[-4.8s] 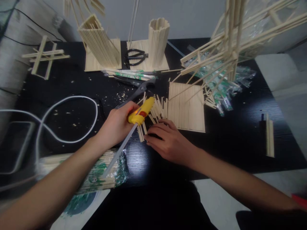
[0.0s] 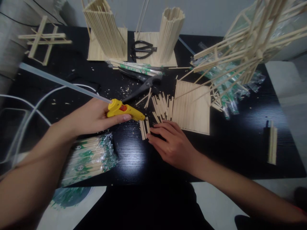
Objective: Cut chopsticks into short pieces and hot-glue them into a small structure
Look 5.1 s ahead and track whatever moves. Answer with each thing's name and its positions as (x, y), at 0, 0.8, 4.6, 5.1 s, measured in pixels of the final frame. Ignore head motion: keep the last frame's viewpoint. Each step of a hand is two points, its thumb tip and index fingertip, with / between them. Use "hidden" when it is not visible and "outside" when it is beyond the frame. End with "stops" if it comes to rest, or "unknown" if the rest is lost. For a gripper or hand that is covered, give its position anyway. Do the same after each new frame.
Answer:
yellow hot glue gun: (124, 111) (125, 110) (122, 103) (141, 101)
left hand: (128, 118)/(119, 120) (128, 118)/(116, 121) (127, 111)/(120, 113) (144, 111)/(141, 107)

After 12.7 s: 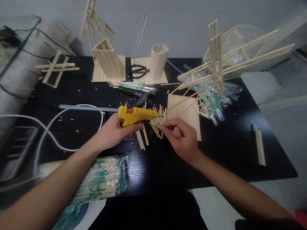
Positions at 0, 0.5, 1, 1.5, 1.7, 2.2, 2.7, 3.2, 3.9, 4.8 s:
yellow hot glue gun: (136, 115) (139, 121) (138, 120) (137, 118) (136, 116) (126, 107) stops
left hand: (143, 125)/(141, 127) (144, 130)/(146, 124) (143, 129)/(145, 123) (142, 127)/(144, 122) (141, 125)/(140, 122) (135, 114)/(131, 118) (136, 115)/(131, 118) stops
right hand: (163, 127)/(163, 129) (167, 123)/(164, 124) (169, 120)/(169, 121) (174, 117)/(174, 129) (172, 117)/(172, 125) (161, 126)/(162, 125) (162, 126)/(162, 123) (162, 126)/(163, 124) (162, 125)/(161, 125) (172, 117)/(169, 112)

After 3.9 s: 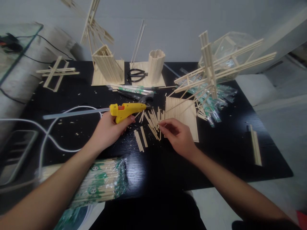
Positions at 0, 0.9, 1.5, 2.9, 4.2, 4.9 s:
yellow hot glue gun: (125, 111) (126, 110) (122, 107) (126, 109) (128, 110) (115, 116)
pair of short chopstick pieces: (144, 137) (144, 137) (144, 137) (143, 139) (145, 144) (145, 140)
left hand: (135, 118)/(131, 121) (135, 117)/(132, 119) (131, 114)/(128, 114) (132, 116)/(132, 113) (132, 117)/(132, 114) (124, 124)/(122, 118)
right hand: (161, 127)/(159, 127) (169, 119)/(167, 115) (159, 130)/(156, 131) (141, 154)/(134, 130) (146, 156)/(140, 136) (147, 153)/(144, 137)

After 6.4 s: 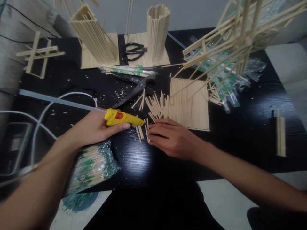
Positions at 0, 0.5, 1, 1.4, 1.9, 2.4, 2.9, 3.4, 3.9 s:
yellow hot glue gun: (122, 118) (123, 118) (122, 116) (119, 110) (122, 92) (123, 92) (117, 94) stops
left hand: (128, 127)/(127, 126) (126, 129)/(124, 128) (126, 125)/(123, 126) (125, 116)/(123, 115) (113, 103)/(117, 91) (113, 103)/(122, 89) (142, 134)/(145, 119) (146, 142)/(147, 122) (148, 141)/(147, 122)

